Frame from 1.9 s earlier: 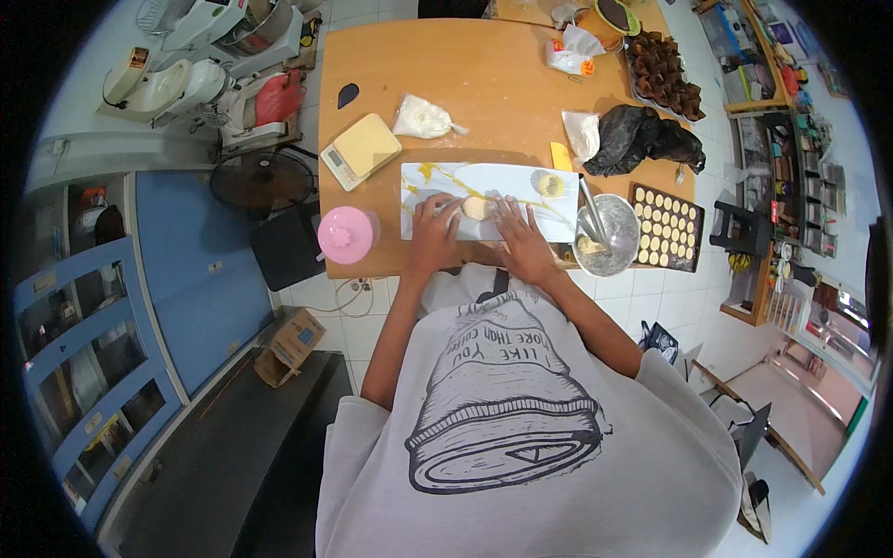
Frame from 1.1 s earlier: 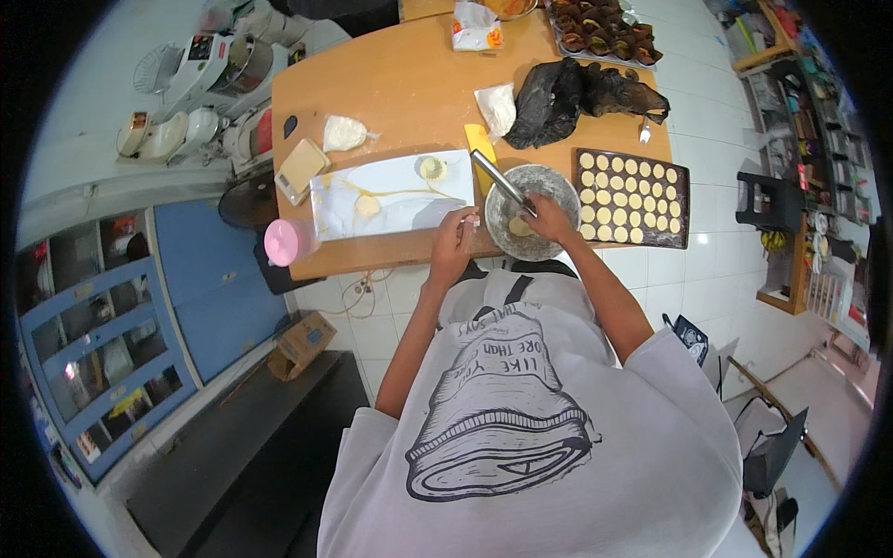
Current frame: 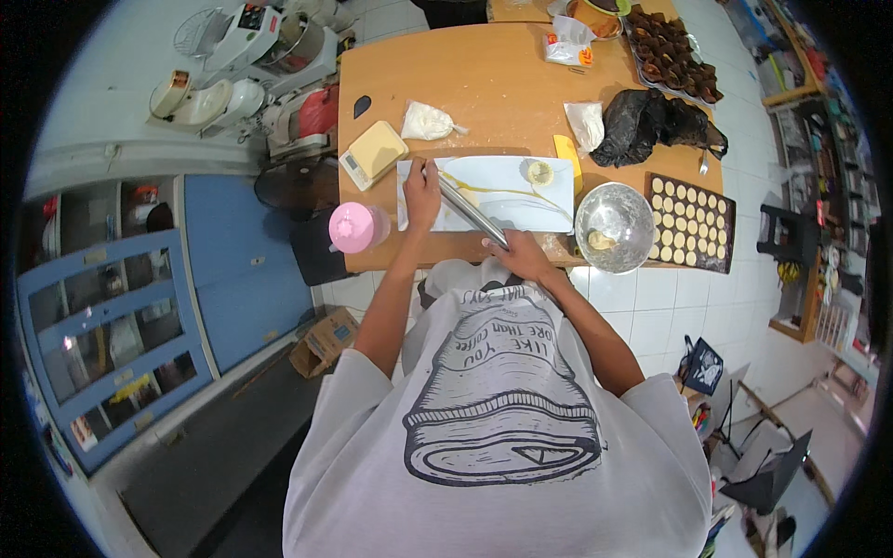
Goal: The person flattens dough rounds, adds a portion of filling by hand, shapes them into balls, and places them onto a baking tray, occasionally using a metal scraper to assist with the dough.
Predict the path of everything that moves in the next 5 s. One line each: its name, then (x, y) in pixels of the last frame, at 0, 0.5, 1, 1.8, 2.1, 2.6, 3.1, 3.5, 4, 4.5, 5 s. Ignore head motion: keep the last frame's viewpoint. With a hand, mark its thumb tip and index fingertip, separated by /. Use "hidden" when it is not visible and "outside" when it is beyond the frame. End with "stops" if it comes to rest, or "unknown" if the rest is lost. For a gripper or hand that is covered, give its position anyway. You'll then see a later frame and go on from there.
metal rolling pin: (465, 206) (464, 199) (473, 198) (483, 196) (481, 204) (502, 201) (472, 204) (463, 203) (461, 201) (454, 204) (467, 209)
left hand: (433, 161)/(433, 167) (459, 144)/(454, 149) (480, 145)/(482, 147) (505, 144)/(508, 142) (502, 142)/(504, 143) (526, 145)/(531, 145) (482, 145)/(490, 130) (457, 150)/(467, 131) (446, 154)/(455, 140) (428, 167)/(435, 153) (469, 154)/(474, 139)
right hand: (484, 244)/(501, 247) (478, 239)/(490, 251) (474, 243)/(483, 256) (471, 238)/(474, 253) (481, 245)/(488, 252) (482, 243)/(494, 259) (471, 247)/(480, 251) (480, 242)/(491, 251) (486, 245)/(495, 251) (488, 247)/(496, 250) (479, 248)/(486, 256)

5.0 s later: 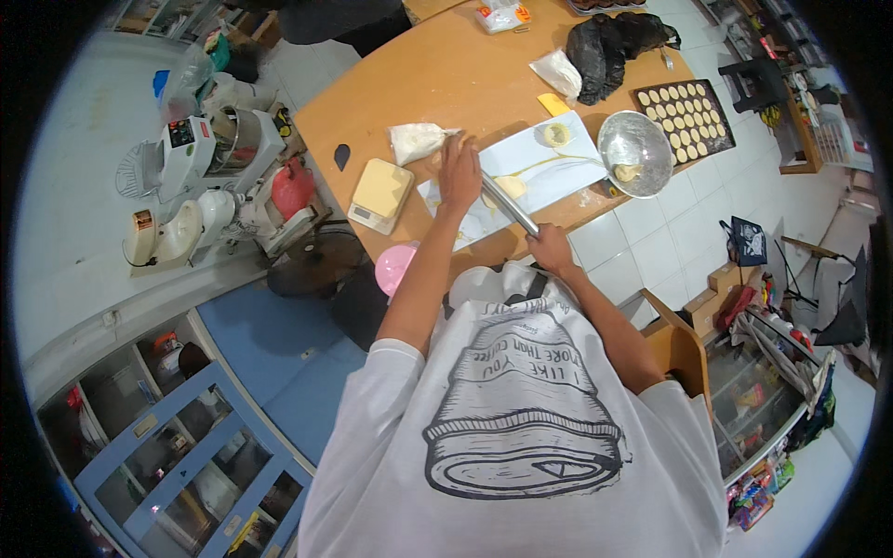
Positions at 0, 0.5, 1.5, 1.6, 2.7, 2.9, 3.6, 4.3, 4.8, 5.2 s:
metal rolling pin: (504, 201) (513, 204) (509, 196) (508, 196) (493, 206) (498, 207) (518, 196) (529, 189) (505, 194) (502, 198)
left hand: (477, 149)/(473, 133) (504, 135)/(501, 116) (506, 137)/(499, 118) (503, 138)/(497, 120) (465, 160)/(459, 136) (477, 157)/(475, 137) (536, 129)/(532, 115) (553, 134)/(552, 100) (493, 144)/(487, 122) (487, 133)/(481, 111)

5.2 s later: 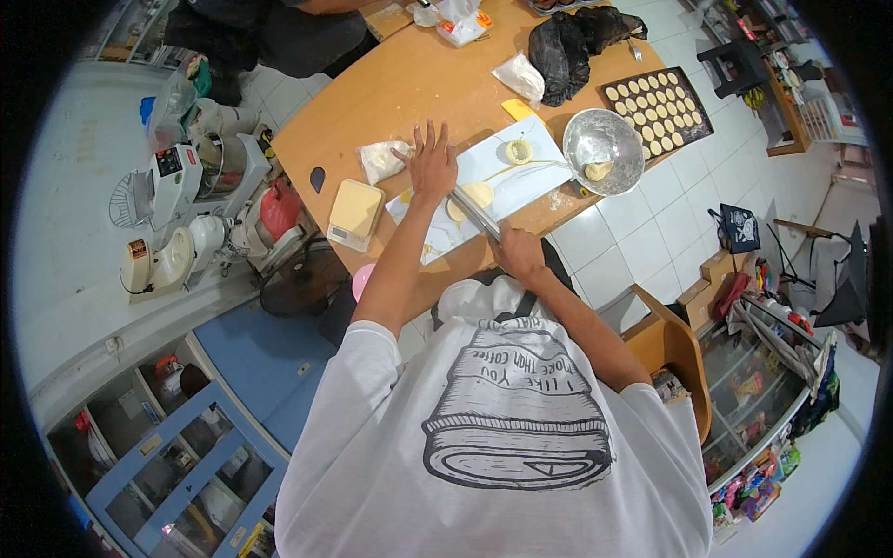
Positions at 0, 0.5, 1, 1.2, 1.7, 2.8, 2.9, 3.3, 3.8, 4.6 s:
metal rolling pin: (470, 209) (460, 209) (452, 218) (452, 219) (468, 217) (486, 203) (488, 201) (491, 198) (498, 193) (456, 212)
left hand: (451, 146)/(444, 124) (429, 163)/(428, 141) (406, 189)/(403, 164) (406, 194)/(398, 169) (442, 156)/(431, 139) (488, 115)/(485, 106) (489, 111)/(490, 103) (482, 146)/(482, 125) (462, 155)/(447, 128) (436, 226)/(400, 226)

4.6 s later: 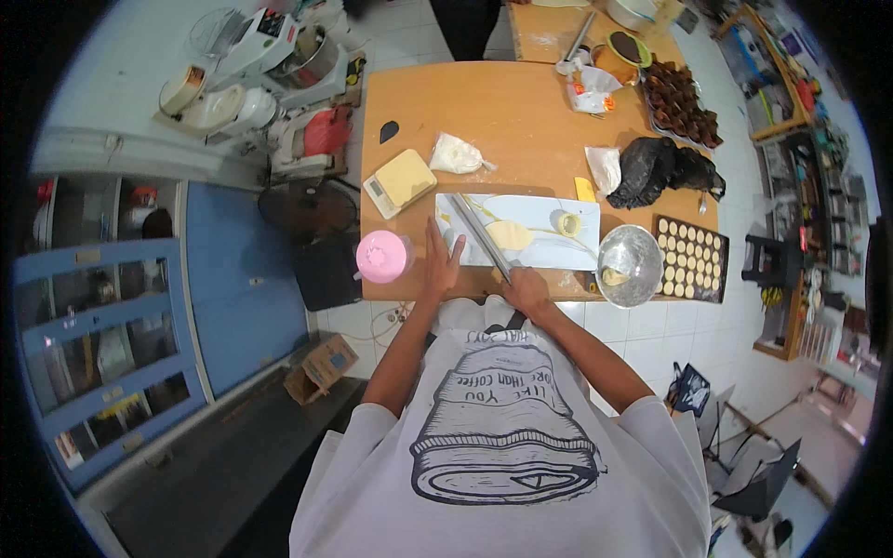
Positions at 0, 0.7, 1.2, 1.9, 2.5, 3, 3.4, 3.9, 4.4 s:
metal rolling pin: (483, 237) (552, 209) (500, 247) (524, 253) (505, 250) (524, 251) (519, 243) (502, 253) (527, 247)
left hand: (463, 238)/(432, 218) (464, 239)/(427, 225) (492, 236)/(465, 214) (532, 189)/(514, 164) (494, 187)/(485, 166) (541, 175)/(527, 164) (532, 162)/(533, 159) (503, 197)/(509, 175) (548, 185)/(546, 160)
right hand: (502, 280)/(515, 282) (562, 256)/(571, 265) (521, 282)/(535, 285) (529, 282)/(536, 278) (516, 288)/(524, 292) (527, 283)/(537, 286) (521, 278)/(525, 293) (513, 284)/(524, 285) (541, 283)/(548, 292)

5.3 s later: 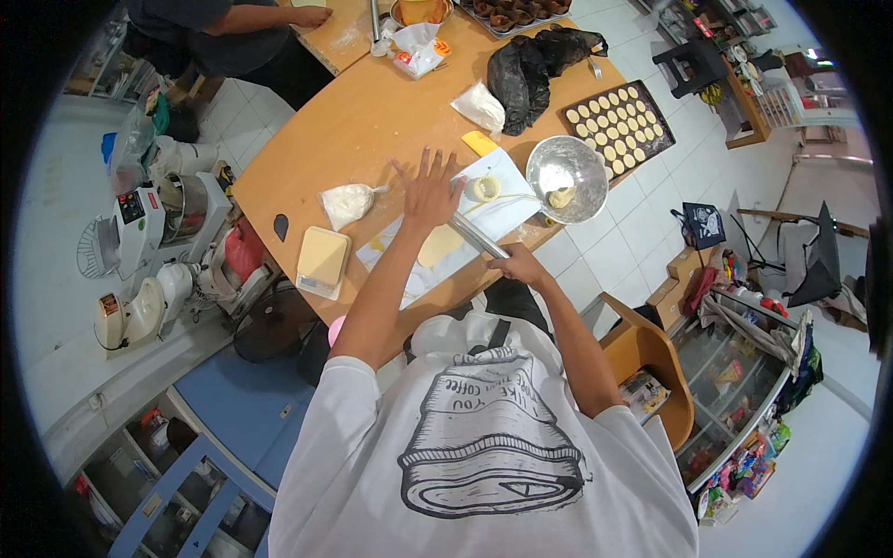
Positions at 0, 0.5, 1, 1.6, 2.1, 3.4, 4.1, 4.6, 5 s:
metal rolling pin: (472, 233) (450, 258) (435, 264) (452, 254) (473, 235) (535, 171) (524, 165) (525, 164) (544, 159)
left hand: (459, 178)/(452, 152) (432, 200)/(423, 177) (409, 236)/(402, 206) (435, 206)/(427, 180) (475, 160)/(464, 136) (520, 129)/(513, 124) (500, 140)/(491, 132) (505, 151)/(491, 139) (404, 273)/(395, 266)
right hand: (488, 263)/(498, 267) (465, 283)/(473, 273) (465, 292)/(474, 280) (473, 277)/(487, 270) (491, 258)/(507, 259) (553, 210)/(556, 205) (546, 190)/(545, 179) (554, 192)/(548, 169) (569, 192)/(573, 168)

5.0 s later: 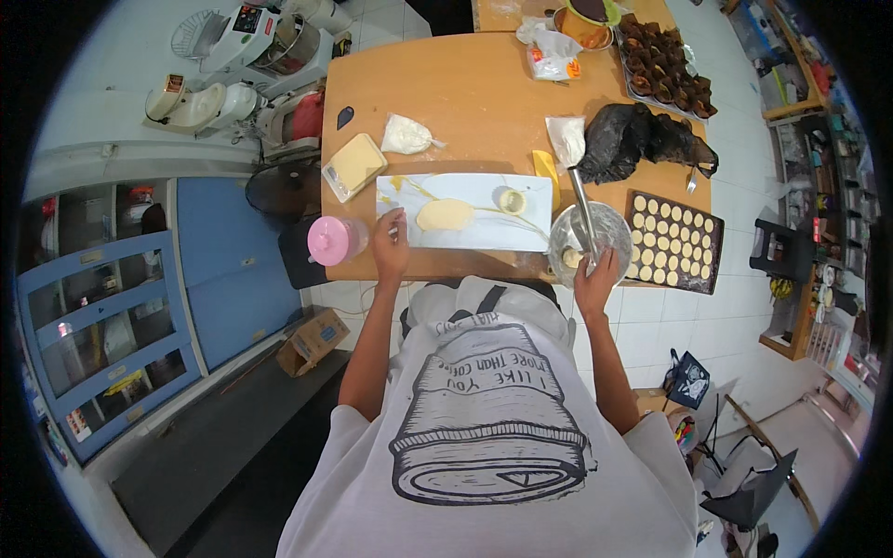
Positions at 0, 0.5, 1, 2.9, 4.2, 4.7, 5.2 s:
flat piece of dough: (445, 215) (445, 215) (449, 215) (448, 242) (400, 229) (326, 211) (292, 208)
left hand: (404, 219)/(402, 209) (428, 227)/(427, 210) (434, 221)/(429, 208) (413, 224)/(405, 201) (361, 213)/(413, 194) (311, 208)/(353, 187) (281, 214)/(315, 193)
right hand: (586, 258)/(604, 241) (491, 227)/(500, 209) (501, 239)/(513, 221) (463, 243)/(449, 233) (431, 228)/(433, 231) (373, 217)/(380, 219) (428, 145)/(429, 144)

